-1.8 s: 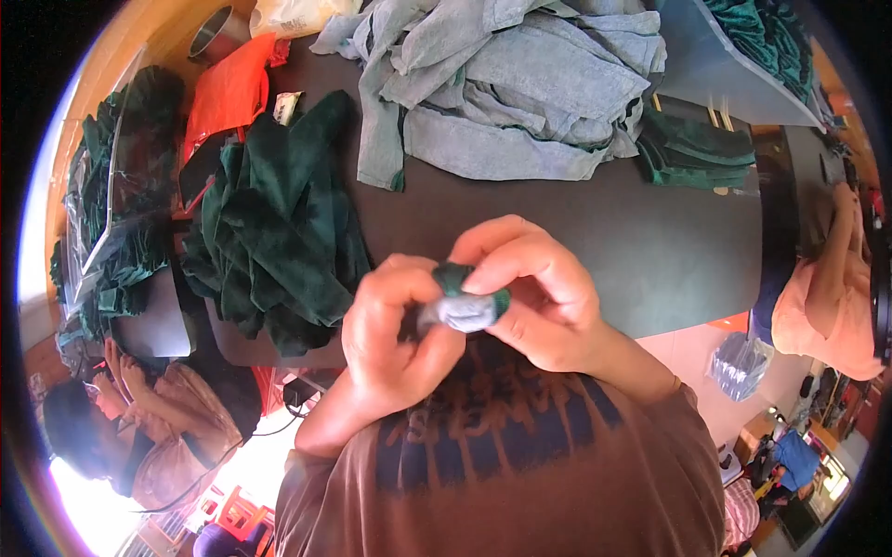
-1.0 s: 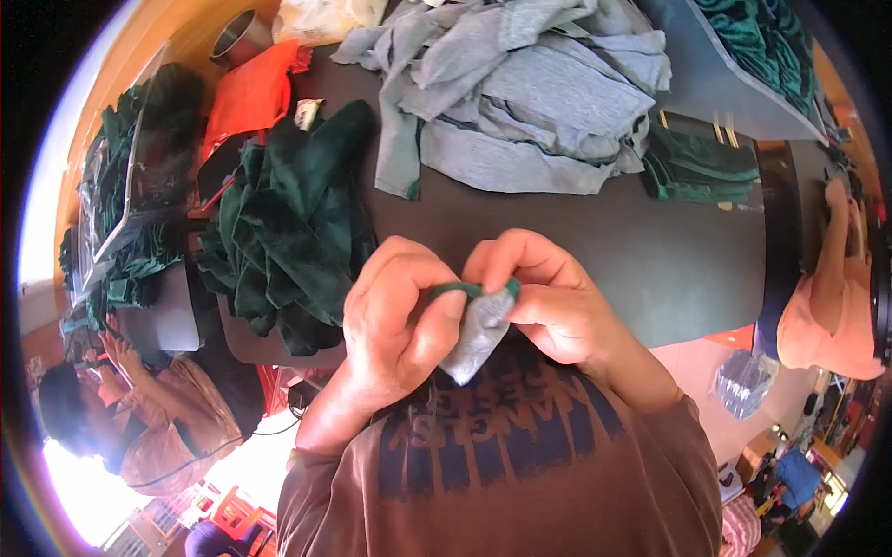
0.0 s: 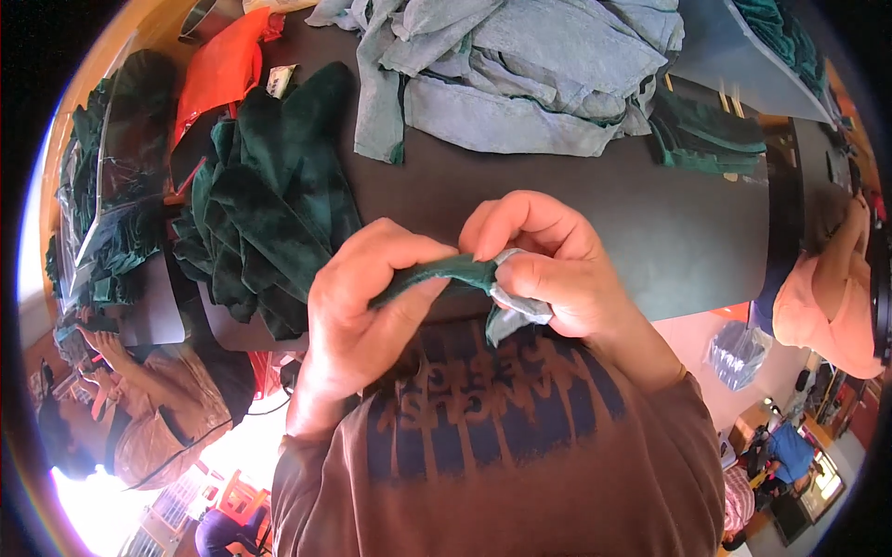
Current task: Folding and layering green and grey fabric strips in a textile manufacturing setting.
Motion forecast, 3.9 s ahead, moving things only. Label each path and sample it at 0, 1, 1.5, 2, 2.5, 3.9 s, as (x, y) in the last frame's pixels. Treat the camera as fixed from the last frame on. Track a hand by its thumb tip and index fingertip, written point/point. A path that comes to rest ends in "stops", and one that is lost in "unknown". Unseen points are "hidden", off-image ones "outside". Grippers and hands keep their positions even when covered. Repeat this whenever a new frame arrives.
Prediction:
green velvet strip with grey backing: (481, 276) (478, 262) (481, 269) (483, 252) (496, 266) (482, 260)
right hand: (494, 276)/(480, 250) (510, 274)/(487, 240) (515, 264)/(496, 238) (519, 286)/(488, 233) (491, 280)/(490, 243) (507, 265)/(510, 254)

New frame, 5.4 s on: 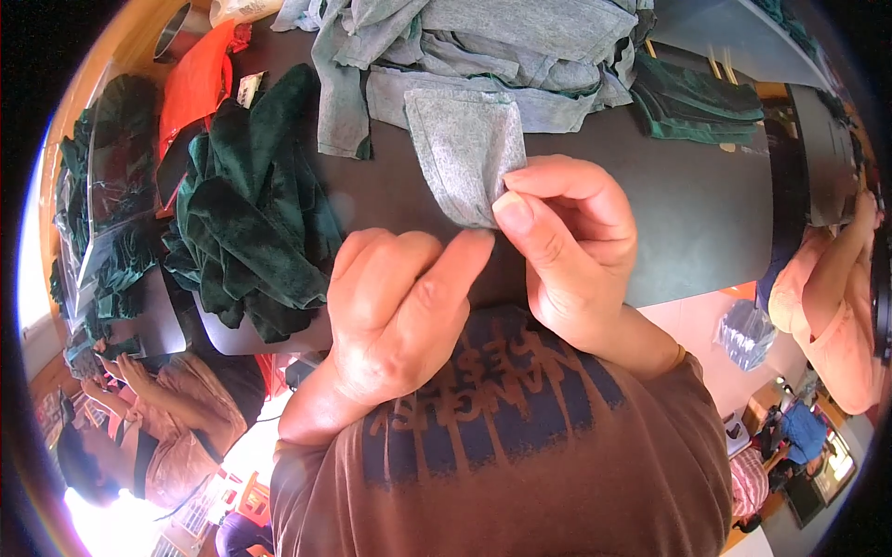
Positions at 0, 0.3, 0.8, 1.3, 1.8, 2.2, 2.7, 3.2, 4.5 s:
green velvet strip with grey backing: (474, 188) (429, 179) (404, 198) (418, 212) (418, 204) (416, 209) (427, 185) (456, 158) (517, 195)
left hand: (439, 278)/(476, 238) (447, 275)/(446, 179) (393, 224)/(408, 199) (358, 194)/(378, 201) (422, 273)/(399, 224) (409, 242)/(395, 243) (439, 258)/(441, 227) (469, 280)/(467, 178) (519, 348)/(518, 220)
right hand: (522, 218)/(525, 176) (488, 220)/(479, 130) (458, 248)/(445, 176) (476, 249)/(463, 242) (487, 232)/(461, 229) (448, 272)/(447, 245) (477, 229)/(471, 206) (453, 247)/(469, 193) (567, 158)/(481, 140)

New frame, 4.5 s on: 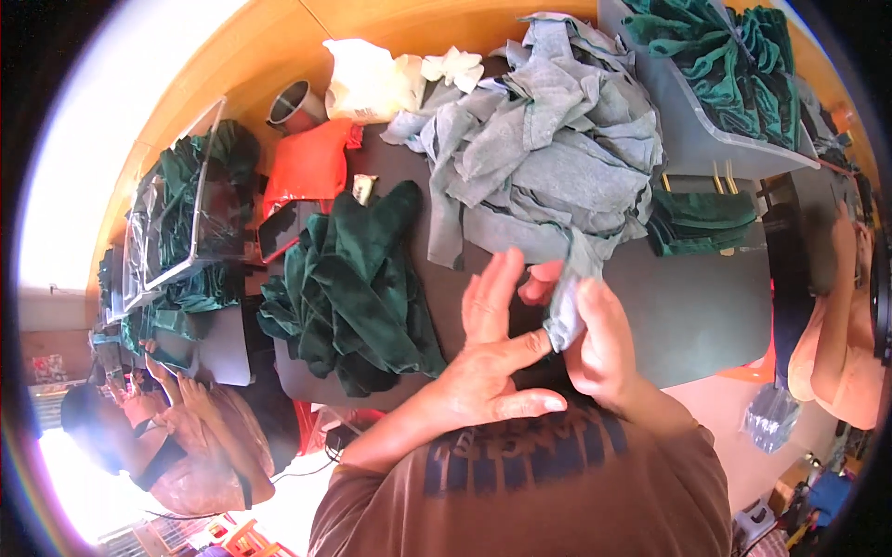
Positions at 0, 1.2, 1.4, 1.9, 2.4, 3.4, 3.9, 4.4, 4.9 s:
green velvet strip with grey backing: (566, 309) (504, 341) (493, 338) (493, 355) (496, 378) (521, 346) (513, 340) (548, 340) (542, 358)
left hand: (559, 412)/(565, 325) (472, 338)/(511, 283) (485, 359)/(520, 294) (504, 382)/(526, 354) (498, 401)/(510, 381) (507, 341)/(503, 326) (498, 348)/(500, 324) (528, 384)/(532, 356) (513, 357)/(522, 340)
right hand: (598, 288)/(545, 270) (493, 347)/(472, 311) (488, 358)/(473, 291) (525, 357)/(510, 329) (513, 378)/(514, 357) (529, 363)/(521, 336) (527, 350)/(519, 332) (544, 347)/(558, 325) (539, 358)/(550, 345)

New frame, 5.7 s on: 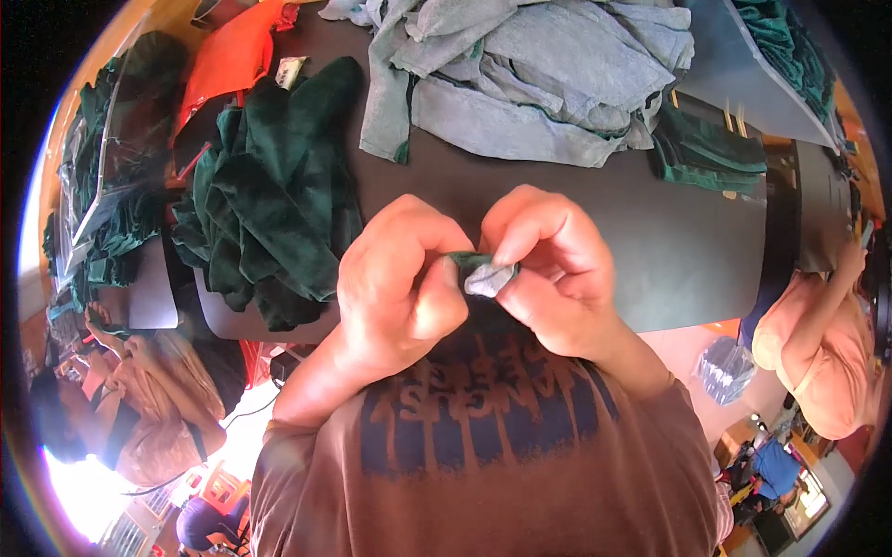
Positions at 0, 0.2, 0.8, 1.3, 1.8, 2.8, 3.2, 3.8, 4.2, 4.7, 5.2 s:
green velvet strip with grey backing: (482, 276) (491, 284) (487, 293) (432, 271) (363, 250) (349, 250) hidden hidden hidden hidden hidden
green velvet strip with grey backing: (386, 102) (386, 102) (386, 102) (386, 102) (386, 102) (386, 102) (386, 102) (483, 224) (484, 212) (428, 253) (490, 267)
left hand: (439, 257)/(451, 244) (457, 273)/(461, 259) (464, 290)/(443, 283) (333, 242)/(356, 246) (238, 230)/(205, 204) (335, 207)/(285, 155) (358, 192)/(326, 140) (439, 293)/(477, 240) (425, 291)/(461, 170) (391, 236)/(420, 187) (470, 279)/(474, 251)
right hand: (497, 283)/(502, 255) (515, 272)/(521, 242) (514, 293)/(510, 250) (487, 295)/(487, 268) (419, 362)/(411, 348) unknown

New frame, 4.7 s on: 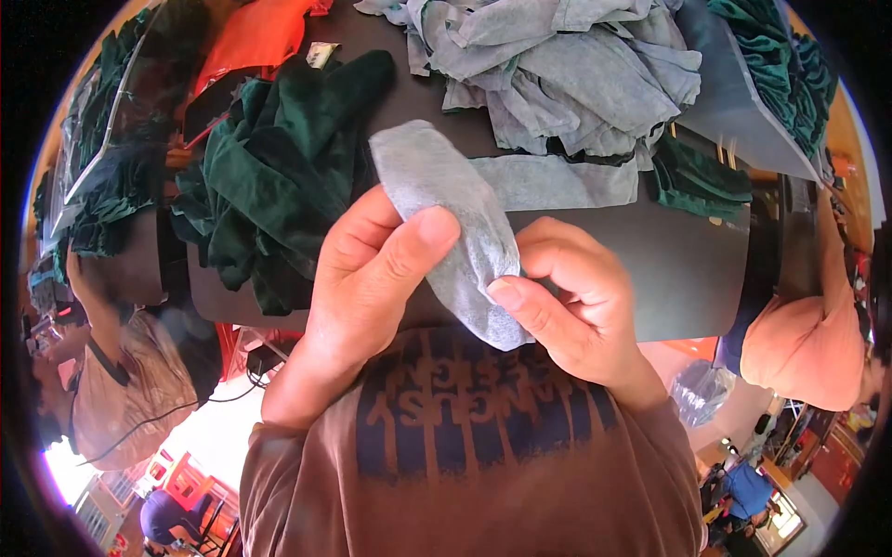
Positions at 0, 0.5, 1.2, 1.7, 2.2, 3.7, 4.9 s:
green velvet strip with grey backing: (460, 244) (517, 261) (519, 257) (533, 246) (531, 209) (527, 271) (524, 297)
left hand: (433, 220)/(460, 181) (498, 271)/(500, 246) (497, 269)/(484, 255) (492, 277)/(516, 243) (511, 337)/(524, 249) (465, 247)/(502, 266) (480, 335)/(496, 348)
right hand: (493, 298)/(507, 285) (520, 287)/(531, 276) (543, 271)/(551, 266) (533, 267)/(548, 260) (515, 275)/(531, 262) (525, 326)/(519, 184) (507, 326)/(453, 234)

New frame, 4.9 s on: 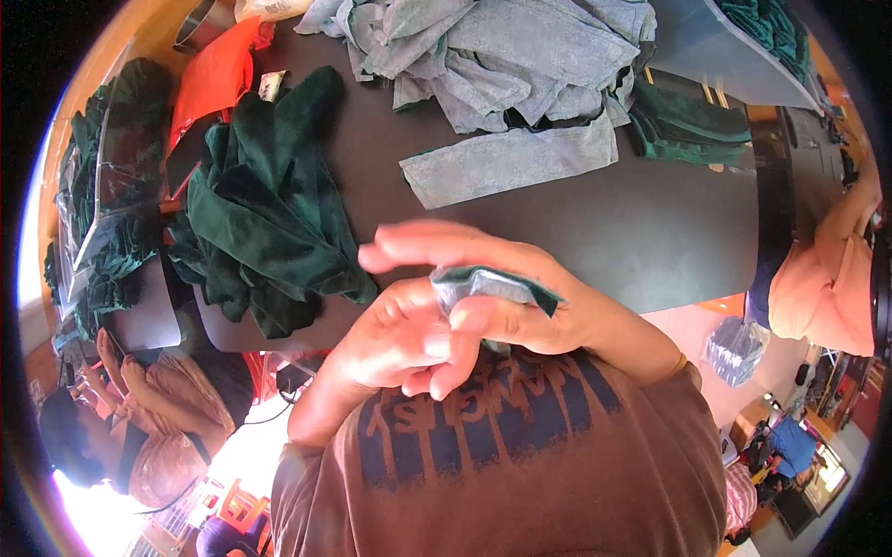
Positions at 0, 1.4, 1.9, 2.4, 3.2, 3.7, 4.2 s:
green velvet strip with grey backing: (485, 288) (465, 288) (439, 291) (437, 291) (433, 288) (443, 270) (460, 262)
left hand: (448, 333)/(475, 344) (434, 317)/(462, 305) (383, 284)/(426, 321) (435, 321)/(454, 293) (416, 291)/(422, 266) (420, 267)/(425, 250) (439, 286)/(439, 250)
right hand: (467, 323)/(402, 236) (469, 323)/(416, 254) (445, 311)/(397, 251) (459, 289)/(431, 258) (469, 298)/(466, 288) (464, 298)/(466, 261) (478, 270)/(464, 240)

